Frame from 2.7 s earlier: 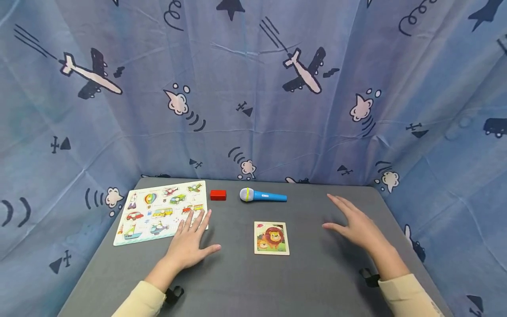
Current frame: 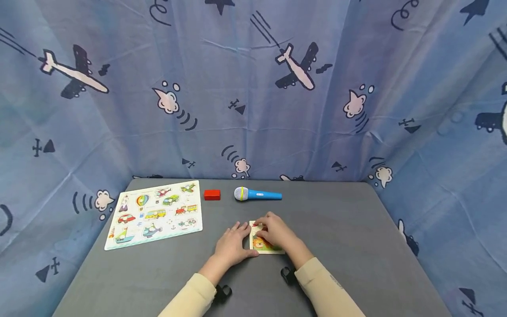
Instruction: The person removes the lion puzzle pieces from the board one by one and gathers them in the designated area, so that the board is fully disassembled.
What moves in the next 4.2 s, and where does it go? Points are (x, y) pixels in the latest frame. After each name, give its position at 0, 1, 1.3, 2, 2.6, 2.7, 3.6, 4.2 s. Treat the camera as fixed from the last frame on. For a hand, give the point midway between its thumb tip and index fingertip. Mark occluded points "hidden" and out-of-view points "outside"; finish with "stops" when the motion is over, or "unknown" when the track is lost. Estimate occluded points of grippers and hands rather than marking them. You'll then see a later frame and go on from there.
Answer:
puzzle piece with pink butterfly: (255, 225) (256, 225) (255, 224) (265, 217) (286, 209) (290, 209) (304, 214) (304, 216)
right hand: (264, 228) (262, 226) (261, 225) (271, 213) (292, 204) (295, 204) (311, 209) (310, 210)

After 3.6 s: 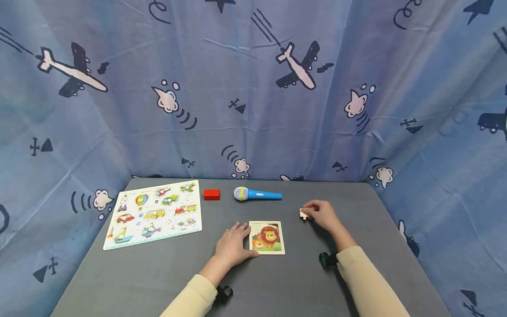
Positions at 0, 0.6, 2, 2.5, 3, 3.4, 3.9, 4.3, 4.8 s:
right hand: (311, 209) (311, 210) (283, 208) (272, 221) (268, 228) (268, 229) (269, 229) stops

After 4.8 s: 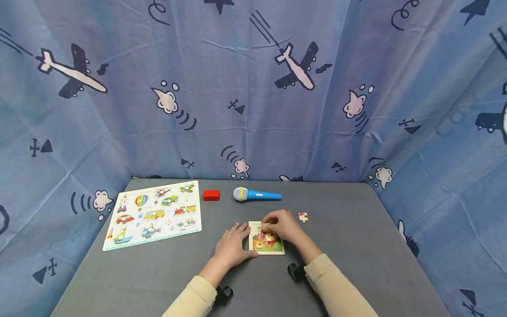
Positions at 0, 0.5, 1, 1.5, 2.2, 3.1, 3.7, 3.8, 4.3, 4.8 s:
cream puzzle piece with mane edge: (265, 226) (264, 225) (276, 214) (299, 209) (316, 214) stops
right hand: (270, 226) (270, 224) (283, 211) (307, 205) (326, 210) (320, 202) (296, 209) (292, 212) (277, 228) (276, 232)

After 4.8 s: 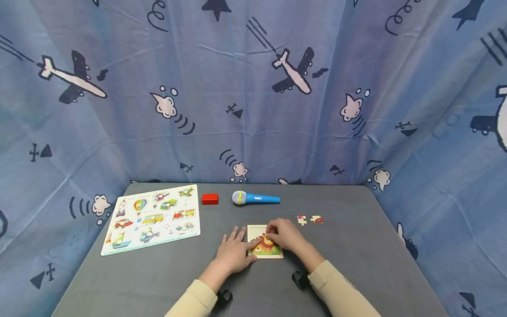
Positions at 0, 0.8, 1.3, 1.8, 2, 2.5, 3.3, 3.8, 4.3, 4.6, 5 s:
corner puzzle piece with brown mane: hidden hidden (274, 231) (275, 228) (276, 225) (304, 214) (330, 217) stops
right hand: (275, 235) (275, 235) (278, 235) (279, 231) (282, 227) (311, 210) (339, 213) (339, 215) (322, 206) (307, 207) (285, 217)

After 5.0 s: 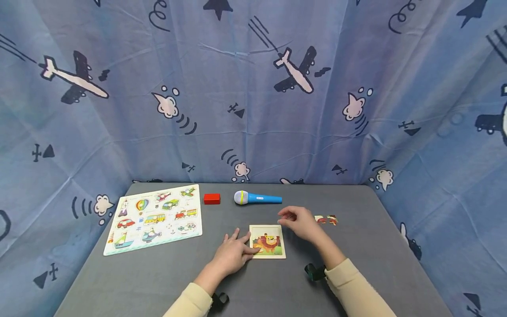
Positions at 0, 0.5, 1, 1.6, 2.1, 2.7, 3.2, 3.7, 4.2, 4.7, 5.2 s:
green and orange puzzle piece: (258, 241) (258, 241) (258, 241) (258, 238) (269, 232) (298, 229) (305, 232) stops
right hand: (287, 217) (269, 230) (264, 238) (266, 237) (278, 228) (309, 226) (317, 230) (314, 226) (299, 223) (282, 229) (270, 237)

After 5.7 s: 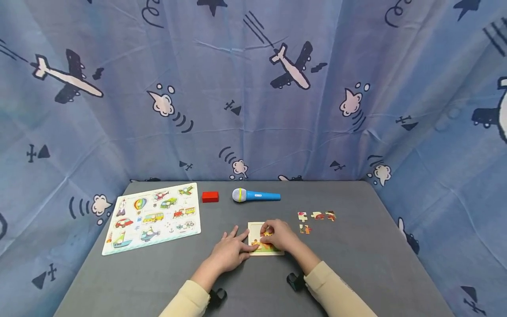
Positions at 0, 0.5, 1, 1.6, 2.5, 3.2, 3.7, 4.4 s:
red-brown lion face puzzle piece: (265, 236) (266, 235) (271, 229) (299, 220) (320, 229) stops
right hand: (269, 236) (271, 234) (276, 227) (304, 216) (327, 224) (326, 217) (306, 213) (280, 231)

